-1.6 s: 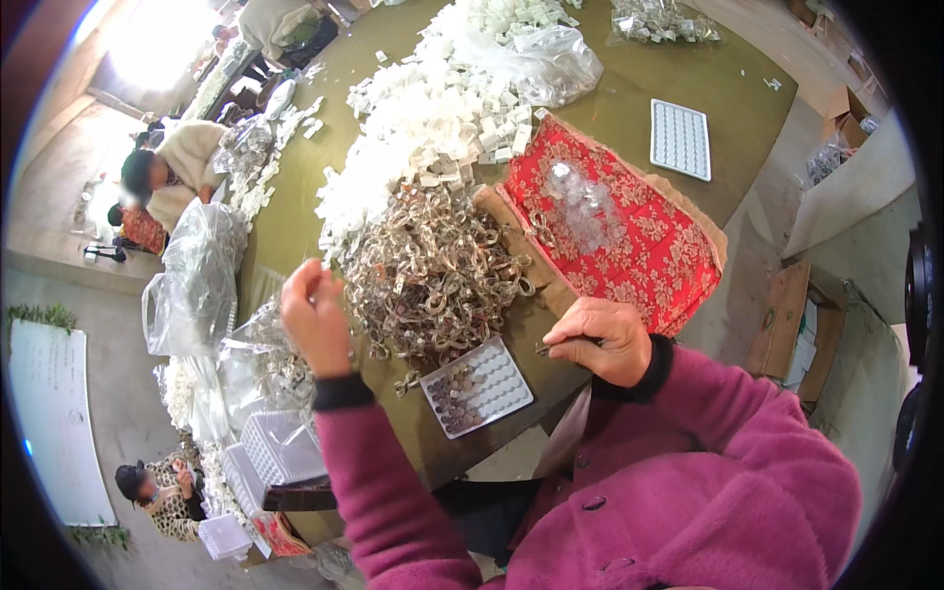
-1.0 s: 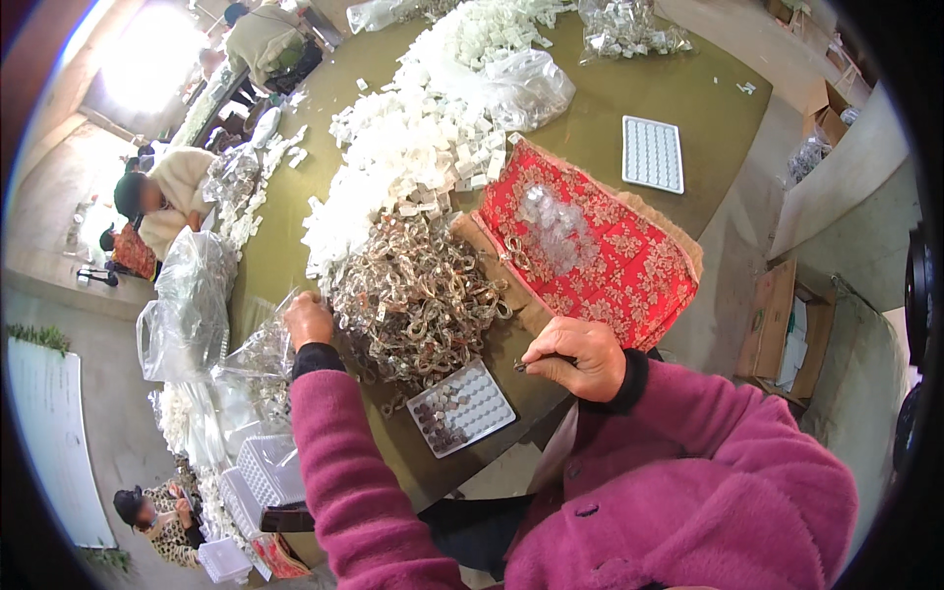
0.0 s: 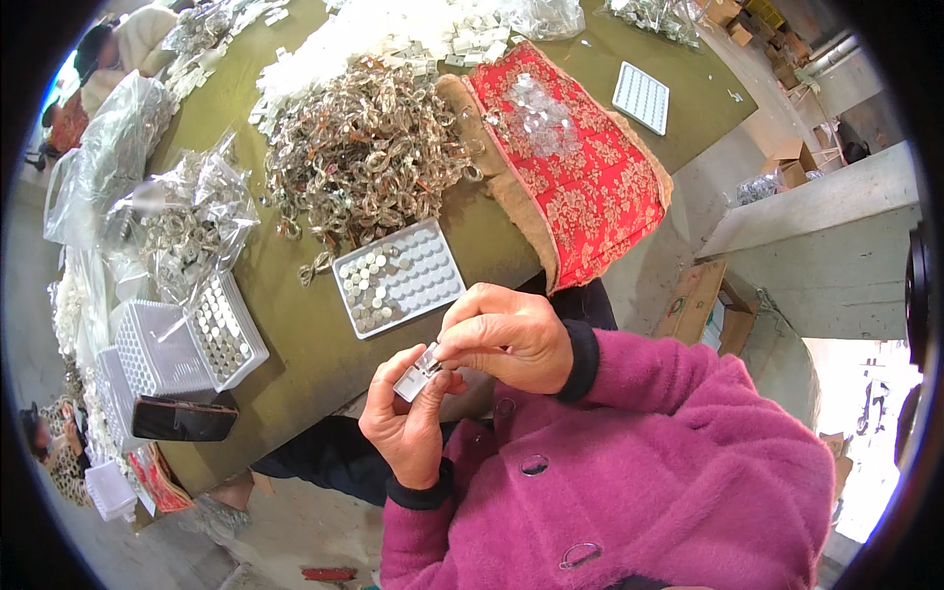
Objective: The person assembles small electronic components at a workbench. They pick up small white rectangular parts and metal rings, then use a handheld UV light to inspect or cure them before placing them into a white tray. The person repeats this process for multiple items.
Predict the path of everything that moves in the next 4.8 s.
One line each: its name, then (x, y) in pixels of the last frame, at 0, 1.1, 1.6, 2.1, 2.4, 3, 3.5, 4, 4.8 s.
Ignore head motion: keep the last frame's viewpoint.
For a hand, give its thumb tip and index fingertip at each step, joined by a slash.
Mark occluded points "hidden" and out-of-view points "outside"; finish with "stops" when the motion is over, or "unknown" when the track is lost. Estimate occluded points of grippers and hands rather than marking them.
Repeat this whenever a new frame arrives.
small white plastic battery case: (416, 378) (416, 403) (371, 380) (358, 355) (364, 348) (399, 309) (415, 316) (392, 334) (405, 298)
coiled LED wire string: (447, 358) (438, 389) (430, 375) (408, 352) (414, 344) (438, 339) (452, 339) (446, 344) (444, 329)
left hand: (440, 371)/(416, 347) (434, 397)/(410, 380) (380, 383)/(374, 358) (375, 362)/(365, 333) (379, 354)/(369, 329) (428, 334)/(415, 304) (439, 338)/(421, 314) (389, 341)/(392, 318) (426, 326)/(425, 304)
right hand: (453, 360)/(443, 348) (442, 375)/(444, 362) (424, 326)/(417, 299) (397, 321)/(383, 293) (405, 300)/(399, 287) (431, 323)/(421, 311) (447, 324)/(437, 312) (443, 285)/(439, 274) (455, 327)/(439, 308)

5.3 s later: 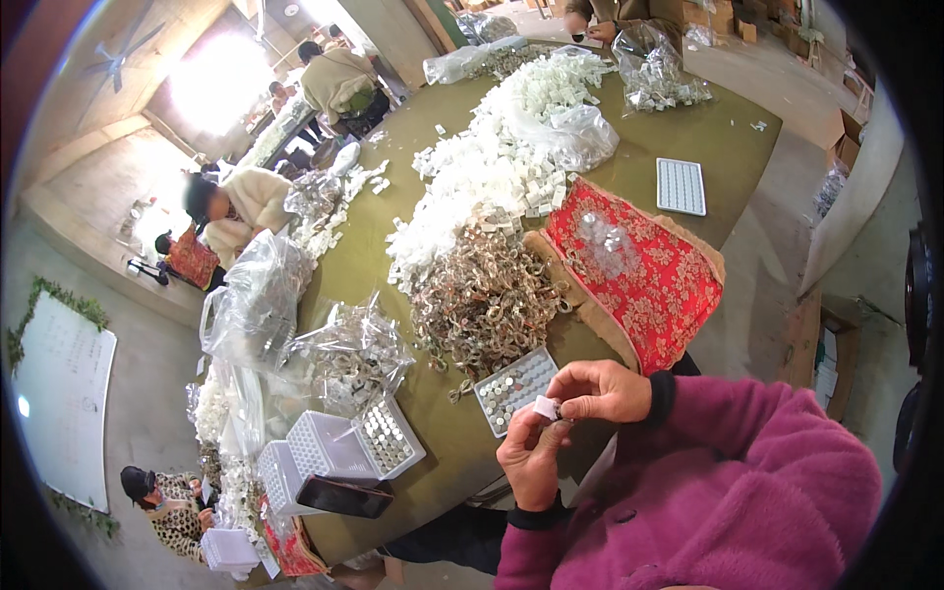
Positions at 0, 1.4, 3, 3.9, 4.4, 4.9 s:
small white plastic battery case: (547, 407) (570, 416) (550, 416) (555, 427) (538, 438) (540, 444)
coiled LED wire string: hidden hidden (582, 424) (570, 458) (552, 475) (540, 481)
left hand: (563, 422)/(552, 409) (576, 427)/(567, 412) (547, 422)/(534, 408) (544, 434)/(538, 420) (527, 444)/(524, 426) (527, 450)/(530, 427)
right hand: (563, 413)/(552, 396) (576, 425)/(579, 431) (617, 298)/(603, 291) (574, 382)/(565, 384) (551, 415)/(544, 422) (545, 428)/(548, 425)

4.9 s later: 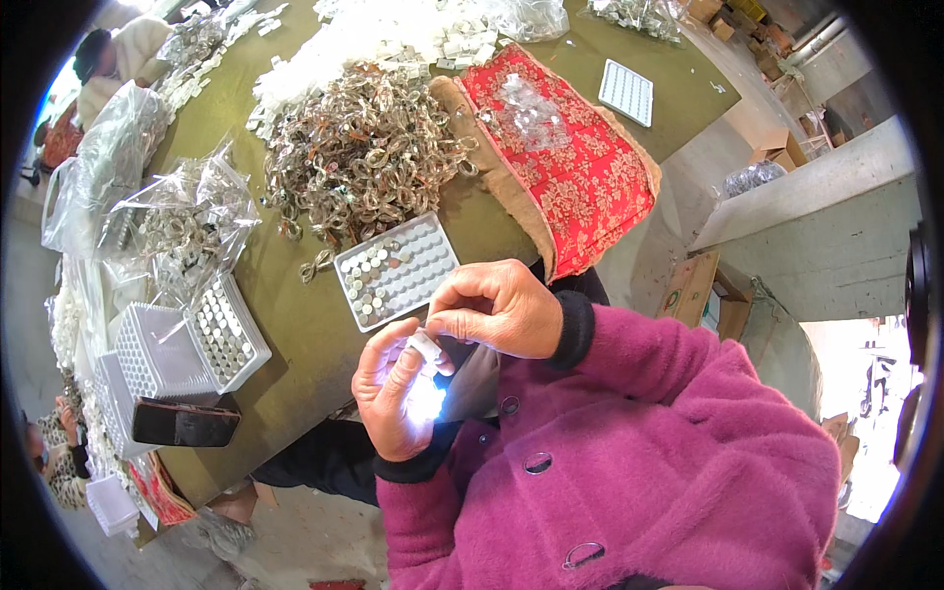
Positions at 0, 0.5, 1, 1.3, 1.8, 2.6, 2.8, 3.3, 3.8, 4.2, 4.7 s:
small white plastic battery case: (425, 347) (429, 340) (421, 335) (420, 348) (408, 343) (412, 325) (417, 322) (411, 341) (428, 325) (430, 341) (438, 357)
coiled LED wire string: (426, 398) (443, 388) (437, 381) (424, 394) (416, 392) (418, 373) (421, 369) (420, 377) (434, 366) (440, 383) (443, 399)
left hand: (407, 354)/(411, 322) (421, 345)/(414, 313) (415, 343)/(404, 317) (402, 356)/(404, 331) (392, 349)/(393, 324) (394, 327)/(394, 307) (399, 327)/(399, 305) (398, 340)/(396, 318) (409, 331)/(410, 307) (403, 345)/(415, 319) (414, 355)/(426, 333)
right hand: (433, 324)/(435, 320) (434, 320)/(430, 312) (440, 317)/(435, 308) (442, 344)/(433, 324) (477, 243)/(478, 230) (497, 226)/(488, 203) (532, 142)/(529, 136) (545, 69)/(546, 64) (549, 58)/(552, 59) (466, 320)/(462, 305) (469, 354)/(460, 340)

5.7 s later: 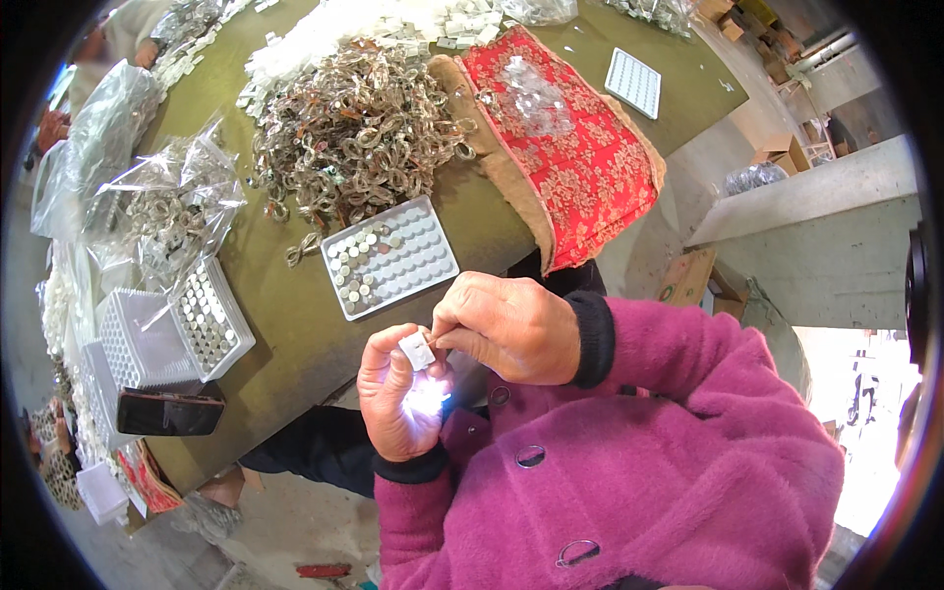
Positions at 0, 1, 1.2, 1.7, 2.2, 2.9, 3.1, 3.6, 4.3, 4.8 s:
small white plastic battery case: (417, 351) (429, 347) (418, 351) (402, 345) (421, 344) (416, 356) (426, 358) (502, 366) (476, 356) (449, 339)
coiled LED wire string: (428, 395) (434, 394) (421, 398) (417, 394) (431, 389) (427, 402) (436, 404) (487, 414) (471, 397) (449, 386)
thin wooden pick: (431, 338) (451, 311) (454, 306) (508, 212) hidden hidden hidden hidden hidden hidden
left hand: (392, 354)/(403, 327) (406, 348)/(417, 327) (391, 352)/(404, 328) (376, 350)/(385, 322) (395, 346)/(407, 321) (391, 358)/(404, 335) (403, 360)/(416, 334) (500, 371)/(472, 305) (462, 359)/(471, 335) (424, 344)/(438, 317)
right hand: (447, 342)/(445, 329) (463, 351)/(447, 327) (478, 312)/(473, 296) (522, 203)/(521, 192) (536, 237)/(552, 254) (484, 303)/(486, 284) (504, 274)/(520, 288) (499, 238)/(517, 282) (537, 167)/(537, 157) (517, 245)/(514, 236)

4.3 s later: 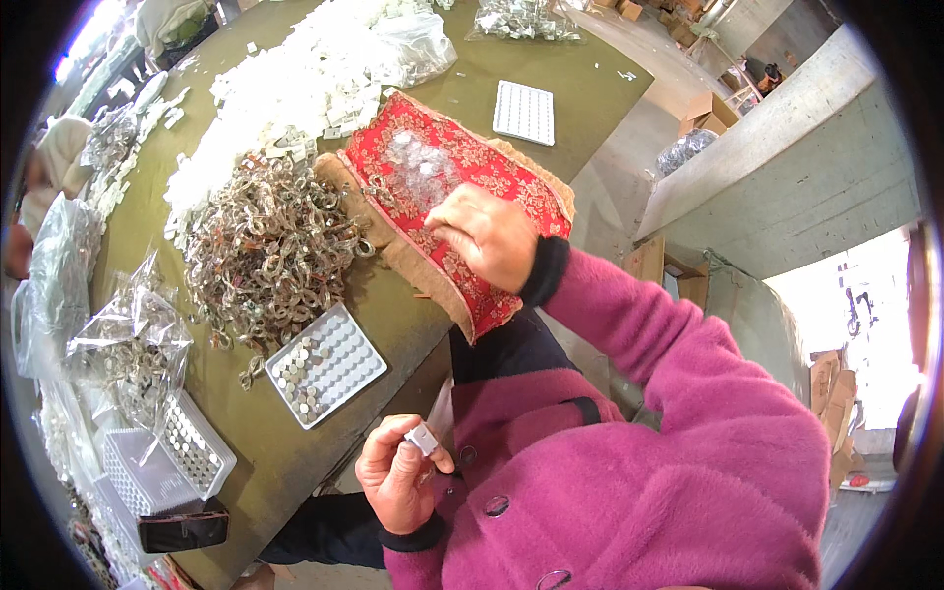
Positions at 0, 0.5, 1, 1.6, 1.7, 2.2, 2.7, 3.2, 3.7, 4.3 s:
small white plastic battery case: (422, 438) (393, 429) (388, 445) (378, 454) (376, 457) (377, 458) (370, 456) (381, 452) (386, 450) (378, 445)
coiled LED wire string: (426, 475) (404, 470) (401, 483) (394, 492) (394, 495) (393, 500) (388, 498) (392, 489) stops
left hand: (409, 444)/(413, 420) (371, 439)/(379, 411) (371, 450)/(369, 429) (372, 456)/(365, 441) (366, 461)/(362, 443) (355, 462)/(361, 440) (350, 463)/(354, 441) (363, 457)/(364, 439) (370, 453)/(373, 438) (355, 451)/(364, 435)
right hand: (436, 242)/(434, 233) (428, 332)/(422, 325) (409, 435)/(394, 428) (400, 455)/(397, 439) (398, 455)/(397, 441) (392, 451)/(386, 444) (396, 446)/(392, 437) (395, 442)/(383, 439) (400, 445)/(390, 439) (383, 440)/(375, 436)

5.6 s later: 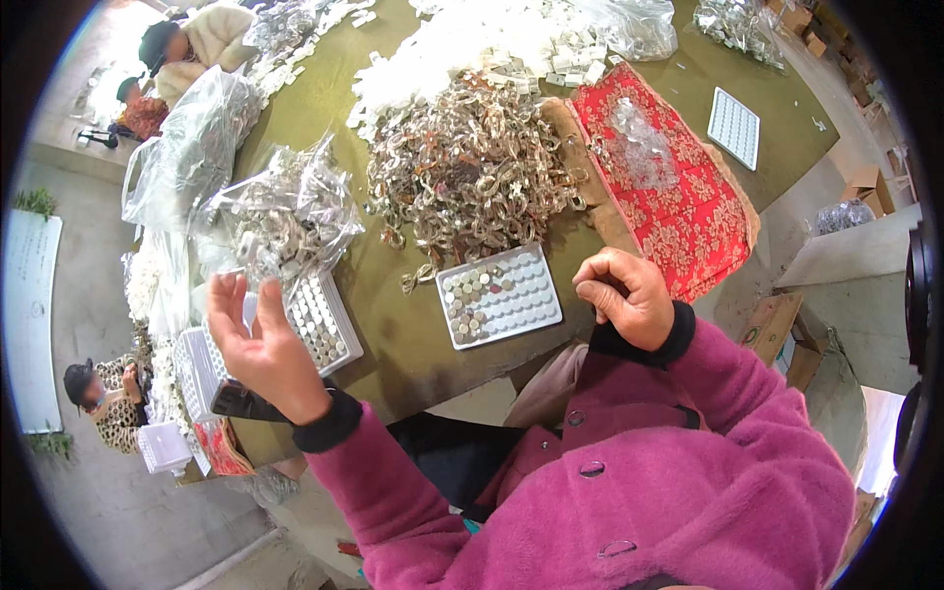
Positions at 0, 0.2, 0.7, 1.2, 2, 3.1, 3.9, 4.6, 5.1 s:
coiled LED wire string: (417, 277) (417, 277) (456, 303) (541, 336) (560, 348) (642, 224) (649, 224) (570, 362) (536, 382)
small white plastic battery case: hidden hidden hidden hidden hidden hidden (553, 181) (515, 374) (491, 393)
left hand: (268, 290)/(241, 272) (391, 291)/(383, 269) (456, 323)/(448, 326) (520, 352)/(503, 338) (545, 370)/(535, 352) (611, 206)/(613, 177) (572, 184)/(566, 162) (534, 376)/(517, 355) (510, 395)/(492, 372)
right hand: (583, 286)/(582, 282) (587, 278)/(586, 282) (547, 296)/(530, 291) (531, 349)/(525, 334) (554, 361)/(553, 355) (633, 232)/(630, 218) (637, 233)/(638, 223) (553, 367)/(552, 355) (521, 390)/(515, 382)

